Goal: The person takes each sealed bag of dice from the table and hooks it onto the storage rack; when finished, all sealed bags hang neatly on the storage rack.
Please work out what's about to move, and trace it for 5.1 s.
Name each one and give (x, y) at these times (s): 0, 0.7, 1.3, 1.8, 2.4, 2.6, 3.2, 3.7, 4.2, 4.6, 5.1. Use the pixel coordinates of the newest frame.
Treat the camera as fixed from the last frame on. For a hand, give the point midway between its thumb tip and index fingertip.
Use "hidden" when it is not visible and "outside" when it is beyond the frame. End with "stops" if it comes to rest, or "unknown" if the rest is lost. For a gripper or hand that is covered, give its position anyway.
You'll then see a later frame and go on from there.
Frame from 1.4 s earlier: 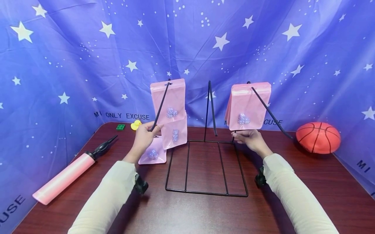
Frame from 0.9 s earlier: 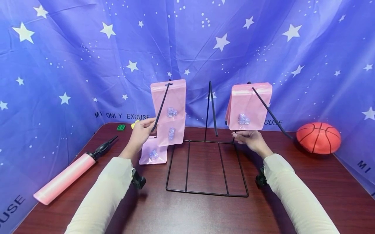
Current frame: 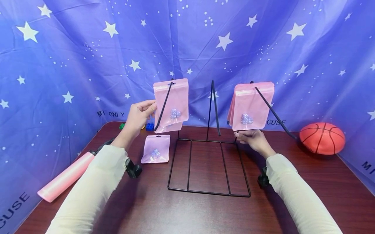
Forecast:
pink sealed bag of dice: (168, 120) (166, 103) (166, 103) hidden hidden hidden hidden hidden hidden hidden hidden
left hand: (160, 103) (157, 90) (156, 96) (150, 100) (150, 120) (151, 126) (151, 142) (150, 144) (151, 146) (149, 141) (152, 139)

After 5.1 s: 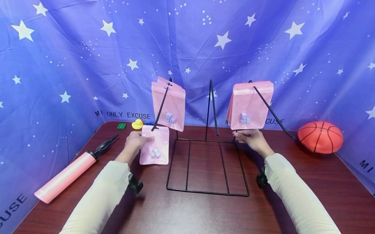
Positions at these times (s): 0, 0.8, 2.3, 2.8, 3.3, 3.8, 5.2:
pink sealed bag of dice: (155, 145) (155, 148) (155, 150) (160, 137) (165, 122) (168, 112) (169, 102)
left hand: (150, 139) (153, 144) (149, 142) (155, 131) (158, 117) (161, 106) (160, 97)

